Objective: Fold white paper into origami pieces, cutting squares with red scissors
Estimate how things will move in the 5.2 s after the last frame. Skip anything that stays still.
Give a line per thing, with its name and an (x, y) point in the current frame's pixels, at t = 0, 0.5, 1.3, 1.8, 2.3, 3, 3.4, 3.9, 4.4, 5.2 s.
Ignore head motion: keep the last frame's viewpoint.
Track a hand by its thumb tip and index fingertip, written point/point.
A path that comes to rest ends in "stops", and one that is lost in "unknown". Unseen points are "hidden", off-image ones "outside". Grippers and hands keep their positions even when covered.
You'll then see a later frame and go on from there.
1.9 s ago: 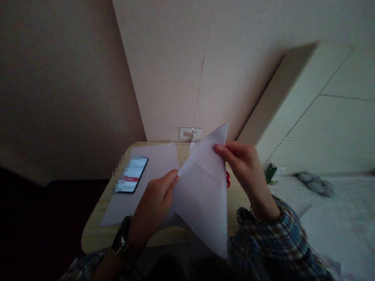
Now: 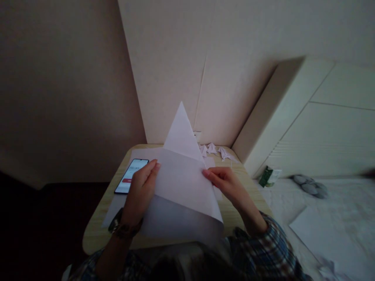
large creased white paper with a pointed corner: (180, 184) (174, 182) (172, 175) (171, 179) (173, 178) (180, 145) (180, 167) (190, 192) (190, 198) (187, 208)
left hand: (163, 163)/(166, 170) (156, 161)/(158, 165) (149, 155)/(152, 158) (149, 160)/(149, 167) unknown
right hand: (201, 173)/(209, 188) (198, 177)/(206, 192) (205, 174)/(210, 186) (205, 176)/(209, 185) (208, 177)/(216, 189) (194, 186)/(184, 168) (188, 189)/(188, 162) (199, 169)/(197, 169) (198, 171)/(196, 170) (200, 168)/(202, 177)

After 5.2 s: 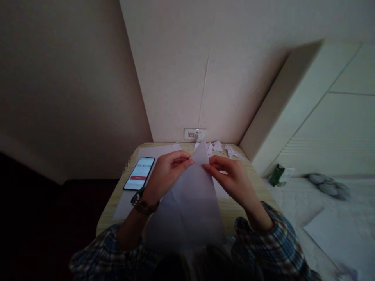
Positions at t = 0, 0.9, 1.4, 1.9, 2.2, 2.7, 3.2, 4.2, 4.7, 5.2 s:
large creased white paper with a pointed corner: (190, 205) (190, 206) (195, 203) (194, 203) (193, 199) (199, 201) (205, 190) (235, 167) (213, 159) (209, 192)
left hand: (195, 161)/(196, 162) (205, 158)/(198, 151) (208, 144)/(202, 145) (206, 147)/(204, 148) (195, 158)/(193, 163) (211, 154)/(211, 160) (198, 167)/(197, 175) (166, 178)/(164, 187) (190, 165)/(190, 159) (189, 160)/(194, 162)
right hand: (203, 165)/(205, 173) (200, 167)/(208, 177) (201, 167)/(211, 177) (204, 162)/(209, 172) (206, 156)/(207, 159) (209, 149)/(214, 153) (222, 130)/(226, 138) (275, 111)/(277, 120) (246, 109)/(241, 122) (217, 136)/(207, 127)

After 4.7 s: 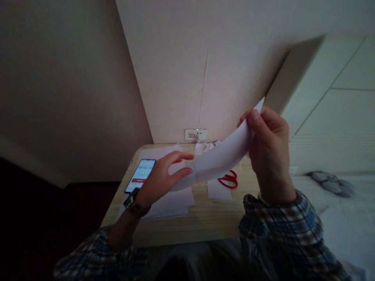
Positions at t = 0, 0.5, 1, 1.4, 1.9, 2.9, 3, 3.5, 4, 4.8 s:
large creased white paper with a pointed corner: (216, 162) (212, 195) (188, 171) (195, 172) (192, 177) (185, 180) (179, 175) (192, 176) (192, 173) (181, 186)
left hand: (192, 168)/(191, 161) (190, 163)/(195, 165) (160, 149)/(182, 157) (184, 168)/(182, 173) (180, 171)/(180, 173) (172, 160)/(173, 159) (168, 159)/(170, 159) (174, 176)/(168, 183) (175, 182)/(168, 192) (166, 177)/(165, 179)
right hand: (249, 111)/(243, 124) (219, 138)/(209, 129) (211, 141)/(216, 145) (207, 142)/(206, 153) (204, 150)/(211, 164) (206, 164)/(217, 177) (204, 168)/(215, 177) (220, 156)/(224, 165) (223, 150)/(227, 158) (223, 179)/(212, 175)

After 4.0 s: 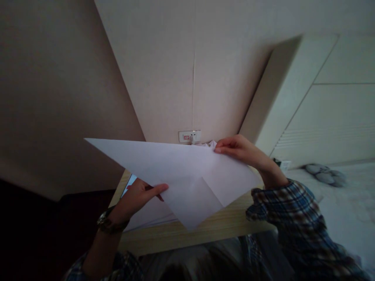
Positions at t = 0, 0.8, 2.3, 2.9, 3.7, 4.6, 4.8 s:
large creased white paper with a pointed corner: (185, 176) (176, 190) (180, 194) (178, 185) (179, 184) (178, 181) (178, 181)
left hand: (168, 187)/(162, 197) (160, 182)/(160, 184) (162, 213)/(173, 208) (167, 200)/(164, 208) (164, 195)/(163, 197) (167, 199)/(176, 188) (167, 208)/(177, 195)
right hand: (214, 151)/(219, 158) (217, 179)/(206, 176) (211, 205)/(203, 200) (210, 195)/(211, 199) (210, 190)/(216, 196) (182, 212)/(175, 199) (183, 213)/(176, 198)

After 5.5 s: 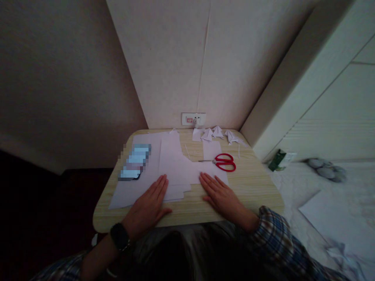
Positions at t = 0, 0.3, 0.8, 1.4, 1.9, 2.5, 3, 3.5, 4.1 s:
large creased white paper with a pointed corner: (179, 166) (179, 165) (179, 165) (178, 164) (177, 158) (167, 146) (188, 158) (189, 172) (189, 177)
left hand: (171, 208)/(168, 182) (172, 206)/(170, 180) (177, 204)/(180, 182) (164, 188)/(168, 177) (174, 172)/(183, 168) (151, 144)/(155, 138) (176, 158)/(175, 159) (179, 157)/(176, 164) (172, 130)/(170, 133)
right hand: (204, 195)/(198, 178) (205, 193)/(200, 174) (190, 198)/(184, 181) (204, 186)/(196, 173) (197, 169)/(193, 169) (218, 141)/(212, 136) (196, 155)/(201, 160) (193, 164)/(204, 173) (192, 169)/(201, 179)

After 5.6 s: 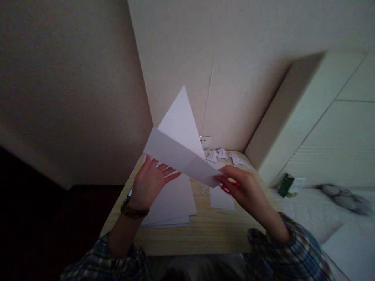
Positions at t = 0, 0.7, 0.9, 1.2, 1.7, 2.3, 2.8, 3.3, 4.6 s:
large creased white paper with a pointed corner: (180, 144) (175, 177) (172, 176) (176, 185) (180, 182) (188, 175) (224, 186) (202, 168) (222, 191)
left hand: (153, 152)/(166, 153) (156, 162)/(157, 159) (156, 163)/(156, 160) (156, 162)/(155, 157) (158, 158)/(155, 153) (167, 165)/(167, 164) (212, 165)/(213, 142) (184, 129)/(179, 132) (170, 164)/(169, 155)
right hand: (217, 176)/(215, 181) (243, 186)/(227, 184) (238, 176)/(232, 187) (226, 179)/(231, 166) (244, 174)/(238, 167) (248, 179)/(245, 181) (255, 164)/(238, 173) (235, 183)/(232, 147) (245, 175)/(241, 168)

